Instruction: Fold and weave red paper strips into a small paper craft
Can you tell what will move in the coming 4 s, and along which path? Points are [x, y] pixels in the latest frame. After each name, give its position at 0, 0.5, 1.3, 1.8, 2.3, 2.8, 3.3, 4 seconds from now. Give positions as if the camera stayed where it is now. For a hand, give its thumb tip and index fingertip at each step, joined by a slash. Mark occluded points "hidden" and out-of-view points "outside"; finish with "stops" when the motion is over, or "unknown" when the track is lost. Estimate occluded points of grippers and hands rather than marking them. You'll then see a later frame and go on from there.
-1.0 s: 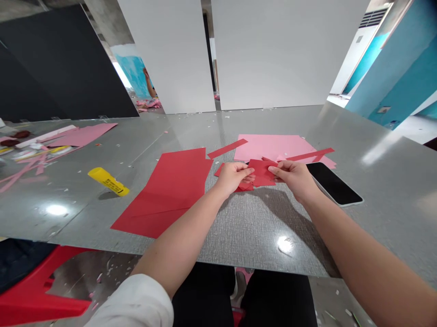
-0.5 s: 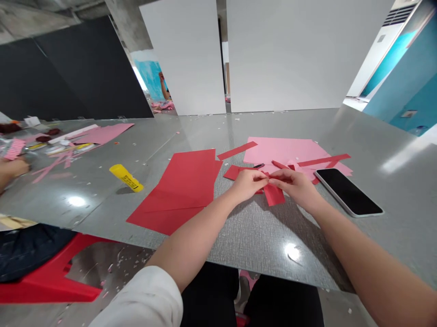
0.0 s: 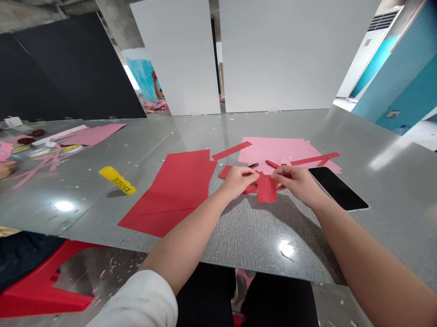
small red paper piece: [267, 187] [268, 174] [252, 172] [253, 170] [253, 170] [254, 170] stops
left hand: [256, 174]/[258, 178] [262, 175]/[262, 176] [243, 164]/[244, 166] [244, 163]/[244, 166] [244, 163]/[244, 167] [244, 163]/[245, 166] [246, 165]/[247, 168] [248, 166]/[249, 168]
right hand: [274, 174]/[275, 178] [281, 164]/[281, 168] [321, 186]/[339, 174] [335, 187]/[346, 179] [349, 200]/[351, 195] [363, 181]/[367, 182] [336, 185]/[344, 183] [355, 195]/[359, 194]

